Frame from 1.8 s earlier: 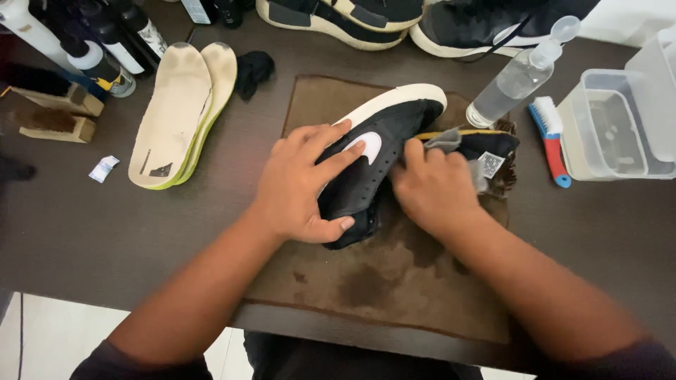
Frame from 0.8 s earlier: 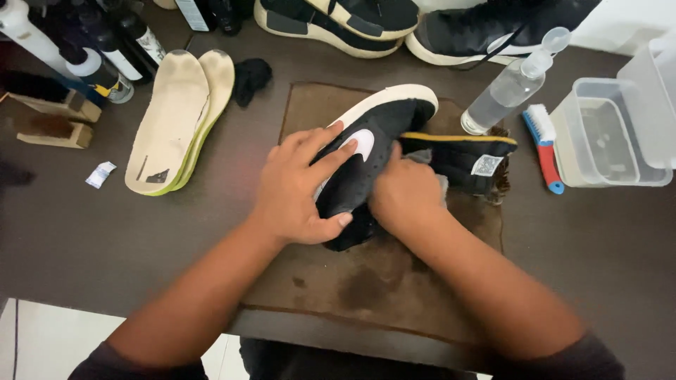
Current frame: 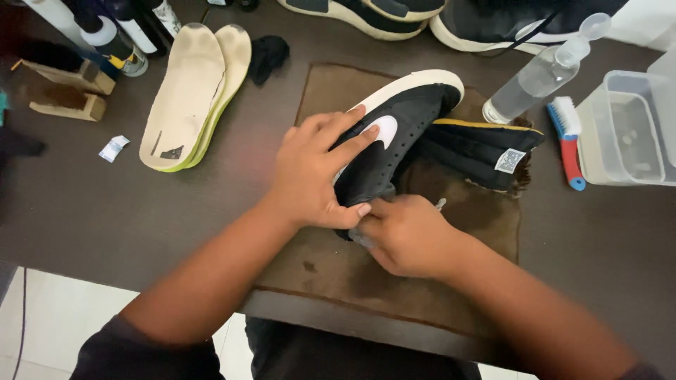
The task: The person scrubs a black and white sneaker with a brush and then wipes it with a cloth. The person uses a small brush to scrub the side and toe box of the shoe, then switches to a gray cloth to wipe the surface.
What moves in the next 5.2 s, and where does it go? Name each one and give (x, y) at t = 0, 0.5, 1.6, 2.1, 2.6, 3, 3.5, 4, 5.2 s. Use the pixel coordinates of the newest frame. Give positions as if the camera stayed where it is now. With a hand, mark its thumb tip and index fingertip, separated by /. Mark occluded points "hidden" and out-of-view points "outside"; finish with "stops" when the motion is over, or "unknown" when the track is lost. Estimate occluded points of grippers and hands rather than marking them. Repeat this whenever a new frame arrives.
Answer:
black and white high-top sneaker: (389, 148) (385, 146) (388, 146) (387, 148) (386, 146) (390, 146) (392, 151) (392, 153) (413, 159)
gray cloth: (372, 227) (362, 277) (401, 178) (396, 191) (395, 183) (410, 171) (361, 206) (368, 234) outside
left hand: (370, 204)/(376, 132) (360, 193)/(372, 129) (358, 193)/(374, 131) (359, 196)/(373, 134) (356, 193)/(373, 129) (353, 187)/(375, 131) (355, 197)/(375, 131) (356, 204)/(376, 136) (374, 224)/(396, 135)
right hand: (372, 236)/(369, 229) (408, 280)/(374, 265) (388, 219)/(394, 201) (441, 232)/(418, 195) (391, 238)/(381, 202) (417, 197)/(408, 159) (354, 212)/(369, 216) (373, 267)/(346, 237) (564, 249)/(589, 219)

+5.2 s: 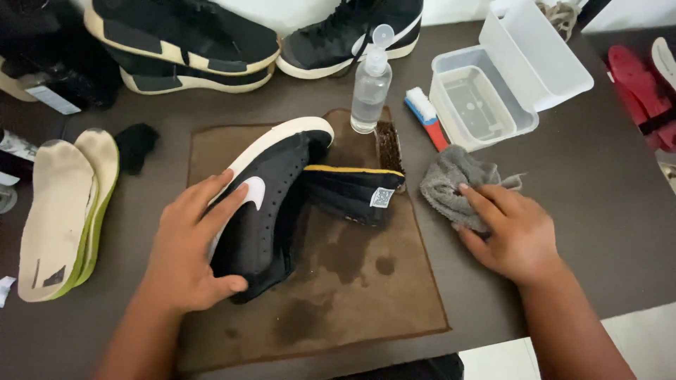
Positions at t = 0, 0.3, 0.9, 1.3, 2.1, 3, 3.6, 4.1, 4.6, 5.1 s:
black and white high-top sneaker: (266, 207) (266, 207) (262, 215) (262, 226) (232, 184) (234, 164) (262, 177) (281, 224) (292, 243) (289, 249)
gray cloth: (461, 188) (458, 197) (456, 209) (449, 207) (442, 206) (387, 234) (387, 234) (449, 187) (265, 226) (288, 189)
left hand: (243, 284)/(245, 190) (240, 202)/(228, 178) (238, 177)/(211, 213) (254, 199)/(235, 221) (149, 197)/(199, 177) (161, 168)/(207, 143) (197, 190)/(224, 190) (229, 187)/(277, 199) (250, 198)/(291, 207) (253, 201)/(283, 230)
right hand: (460, 222)/(464, 190) (465, 223)/(479, 182) (482, 216)/(499, 183) (483, 217)/(499, 184) (491, 213)/(501, 185) (433, 245)/(450, 221) (350, 253)/(347, 224) (473, 220)/(468, 183) (345, 238)/(310, 233) (336, 192)/(313, 198)

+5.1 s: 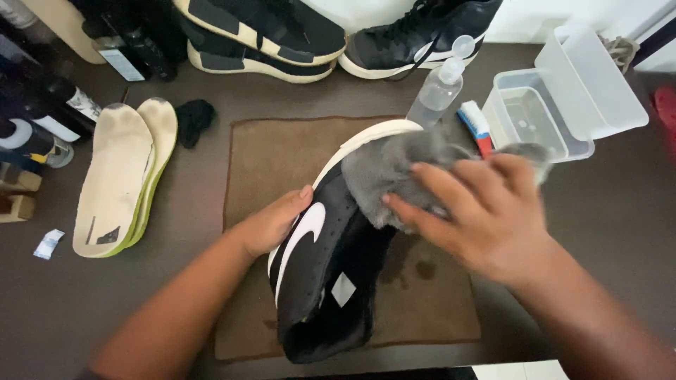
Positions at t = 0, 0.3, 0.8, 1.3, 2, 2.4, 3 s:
black and white high-top sneaker: (338, 241) (333, 234) (333, 234) (331, 233) (336, 219) (320, 180) (297, 168)
gray cloth: (412, 177) (456, 140) (464, 150) (434, 143) (542, 222) (518, 230) (525, 259)
left hand: (310, 190)/(333, 221) (305, 181)/(341, 198) (307, 183)/(339, 194) (307, 182)/(342, 192) (295, 177)/(334, 192) (263, 194)/(308, 179) (254, 198)/(294, 161)
right hand: (406, 190)/(389, 193) (485, 155)/(457, 137) (476, 173)/(477, 145) (442, 156)/(418, 148) (567, 252)/(555, 221) (510, 256)/(525, 219) (330, 257)/(332, 241)

